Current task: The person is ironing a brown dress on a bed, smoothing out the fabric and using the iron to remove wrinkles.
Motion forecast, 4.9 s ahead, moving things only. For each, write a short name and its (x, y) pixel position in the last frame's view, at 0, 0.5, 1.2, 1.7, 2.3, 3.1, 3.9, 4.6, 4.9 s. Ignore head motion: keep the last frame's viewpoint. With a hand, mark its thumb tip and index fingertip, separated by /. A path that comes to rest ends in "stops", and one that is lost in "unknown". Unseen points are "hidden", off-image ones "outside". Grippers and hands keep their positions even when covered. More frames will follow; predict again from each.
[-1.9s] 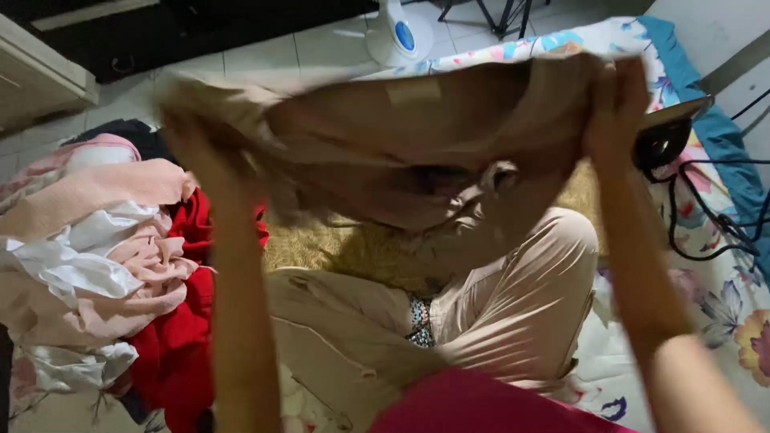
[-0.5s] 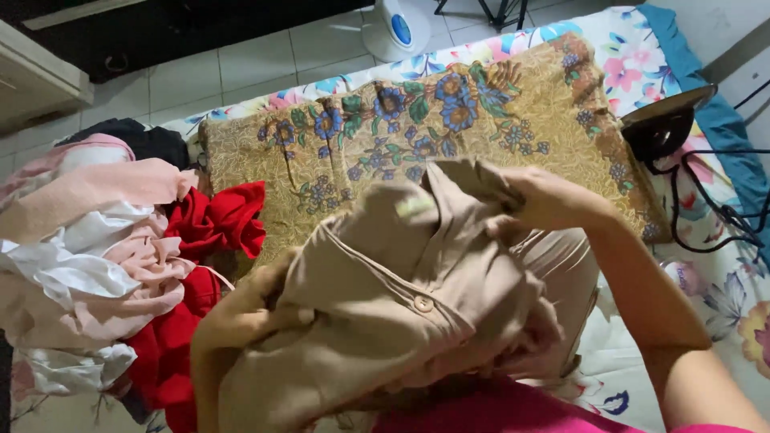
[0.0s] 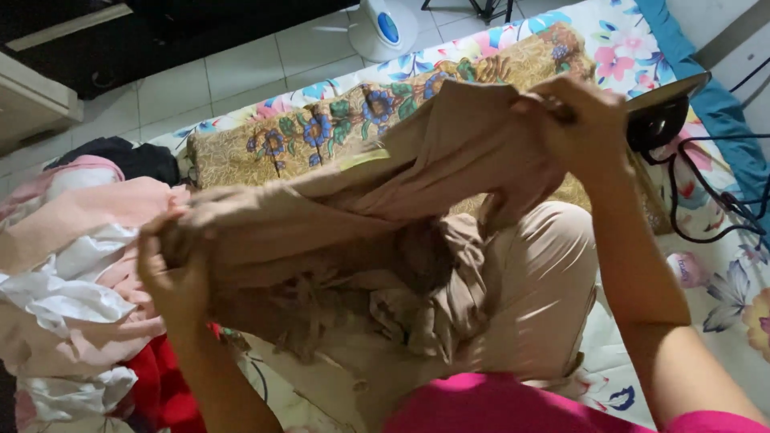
brown dress: (373, 229) (380, 237) (385, 218) (378, 209) (378, 207) (391, 208) (383, 210) (365, 207) (361, 208)
left hand: (212, 233)/(180, 216) (315, 189)/(293, 165) (371, 138)/(379, 127) (466, 176)/(457, 147) (437, 195)/(462, 163) (506, 169)/(514, 150) (498, 165)/(496, 140) (469, 101)/(466, 75) (466, 83)/(449, 74)
right hand: (516, 95)/(531, 100) (490, 169)/(488, 140) (590, 157)/(589, 146) (559, 166)/(568, 179) (591, 135)/(590, 144) (568, 158)/(578, 149) (577, 149)/(575, 142) (550, 157)/(590, 127) (558, 157)/(586, 132)

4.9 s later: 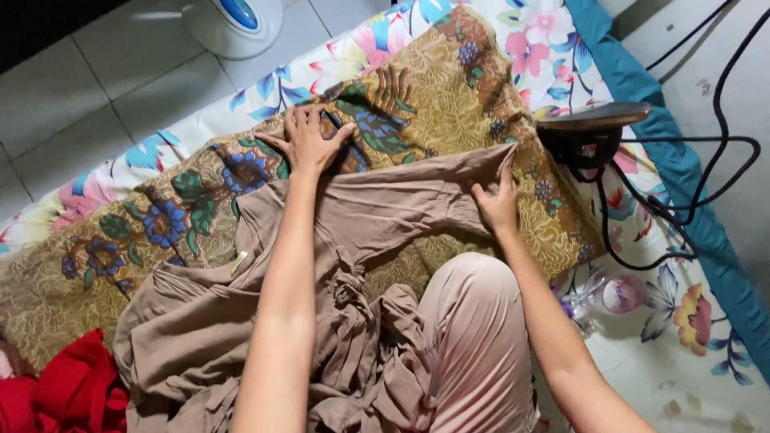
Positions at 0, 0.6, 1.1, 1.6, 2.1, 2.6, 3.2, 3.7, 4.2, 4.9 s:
brown dress: (259, 301) (271, 287) (286, 291) (288, 298) (272, 307) (282, 311) stops
clear spray bottle with purple nozzle: (611, 295) (611, 295) (611, 295) (611, 295) (611, 295) (602, 290) (590, 260) (473, 256) (543, 261) (550, 256)
left hand: (350, 126)/(325, 110) (386, 163)/(359, 128) (412, 218)/(401, 171) (419, 224)/(415, 194) (355, 224)/(318, 185) (370, 277)/(349, 244) (365, 280)/(357, 275) stops
right hand: (478, 186)/(505, 153) (484, 175)/(513, 143) (493, 156)/(505, 137) (447, 192)/(447, 168) (444, 192)/(471, 148) (559, 323)/(552, 282) (566, 281)/(592, 233) (440, 270)/(430, 239) (493, 239)/(502, 229) (506, 229)/(512, 215)

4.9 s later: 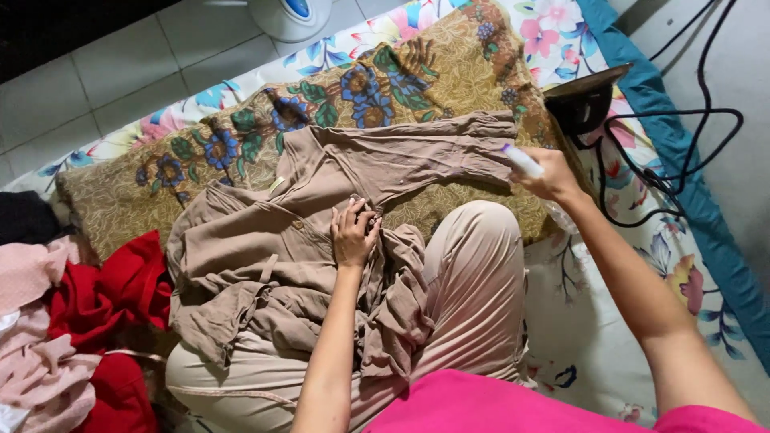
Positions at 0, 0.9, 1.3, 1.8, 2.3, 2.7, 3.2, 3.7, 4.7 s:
brown dress: (303, 241) (303, 238) (302, 237) (297, 222) (317, 221) (299, 227) (310, 233) stops
clear spray bottle with purple nozzle: (544, 192) (495, 181) (562, 248) (578, 256) stops
left hand: (380, 221)/(373, 216) (380, 221)/(373, 214) (370, 172)/(370, 160) (360, 133)/(351, 119) (336, 121)/(324, 122) (356, 145)/(350, 138) (390, 196)/(386, 188) (394, 198)/(385, 194) (471, 155)/(474, 129)
right hand: (509, 178)/(515, 167) (469, 189)/(469, 170) (534, 238)/(554, 187) (444, 142)/(455, 107) (444, 151)/(463, 99) (479, 161)/(478, 149) (487, 175)/(488, 167) (500, 184)/(504, 174) (487, 129)/(504, 123)

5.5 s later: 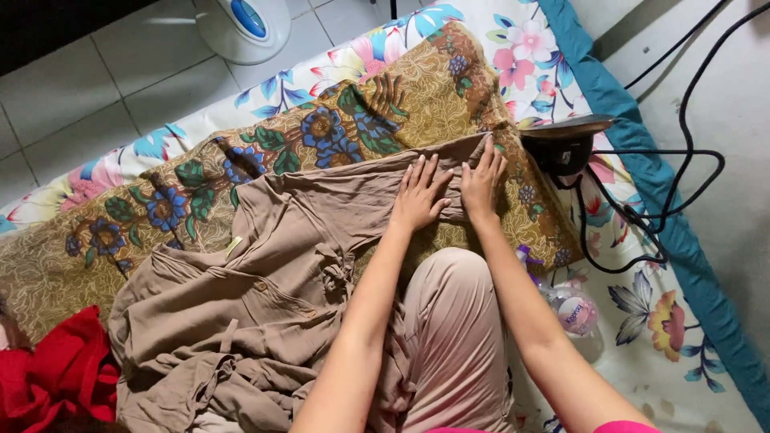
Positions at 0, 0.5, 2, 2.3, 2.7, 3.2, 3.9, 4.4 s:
brown dress: (274, 295) (273, 293) (268, 305) (269, 302) (271, 302) (269, 305) (260, 298) (295, 281)
corded clothes iron: (561, 144) (561, 144) (505, 132) (385, 219) (379, 206) (374, 212) (401, 188) (436, 160)
left hand: (451, 202)/(453, 173) (449, 208)/(449, 172) (350, 263)/(338, 258) (342, 265)/(339, 261) (341, 266)/(339, 264) (340, 266)/(338, 270) (327, 183)/(319, 167) (293, 164)/(284, 166)
right hand: (461, 164)/(487, 135) (453, 166)/(453, 152) (505, 146)/(526, 136) (382, 238)/(389, 210) (375, 221)/(386, 197) (370, 224)/(382, 202) (390, 195)/(404, 178) (424, 160)/(438, 143)

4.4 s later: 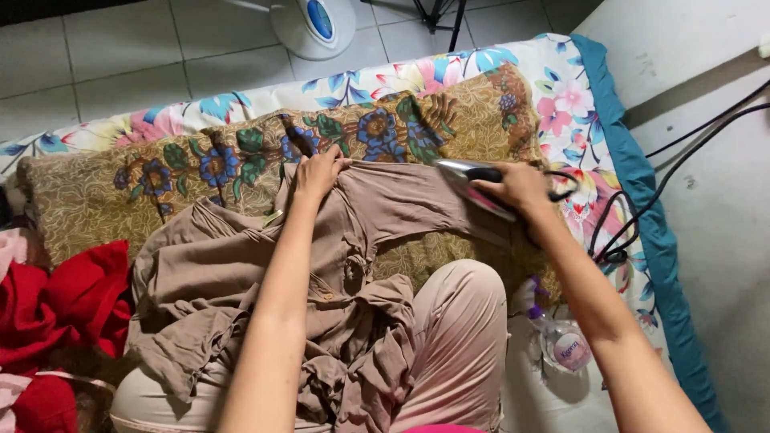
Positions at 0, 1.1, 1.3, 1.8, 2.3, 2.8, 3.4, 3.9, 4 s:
corded clothes iron: (484, 186) (491, 176) (420, 203) (392, 184) (384, 176) (381, 176) (404, 210) (413, 200) (416, 200)
left hand: (348, 161)/(339, 161) (338, 162)/(333, 161) (335, 161)/(331, 159) (329, 158)/(326, 158) (326, 155)/(324, 158) (325, 155)/(324, 157) (325, 155)/(323, 158) (320, 154)/(317, 157) (326, 155)/(319, 153)
right hand: (474, 184)/(487, 172) (482, 183)/(498, 170) (417, 215)/(428, 195) (386, 192)/(400, 177) (379, 182)/(394, 168) (373, 179)/(389, 166) (400, 229)/(411, 208) (410, 209)/(424, 196) (413, 208)/(427, 193)

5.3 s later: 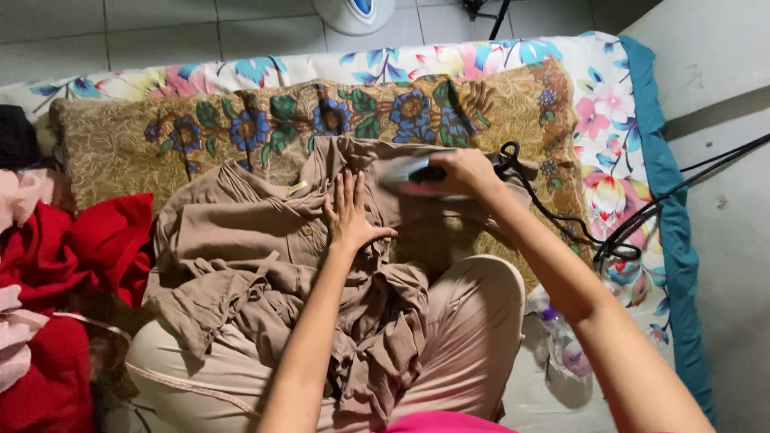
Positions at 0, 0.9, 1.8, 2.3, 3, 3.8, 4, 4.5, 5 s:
brown dress: (307, 247) (305, 248) (303, 255) (304, 251) (340, 249) (342, 240) stops
corded clothes iron: (426, 176) (408, 166) (424, 167) (444, 173) (470, 191) (423, 170) (423, 164) (441, 168) (551, 196)
left hand: (396, 237)/(362, 175) (381, 234)/(354, 177) (385, 245)/(353, 181) (389, 247)/(354, 182) (361, 151)/(355, 139) (359, 134)/(357, 130) stops
right hand: (425, 189)/(433, 168) (402, 169)/(416, 153) (417, 171)/(430, 154) (438, 179)/(451, 165) (468, 202)/(484, 186) (416, 178)/(429, 159) (417, 169)/(433, 154) (434, 170)/(448, 155) (543, 184)/(560, 178)

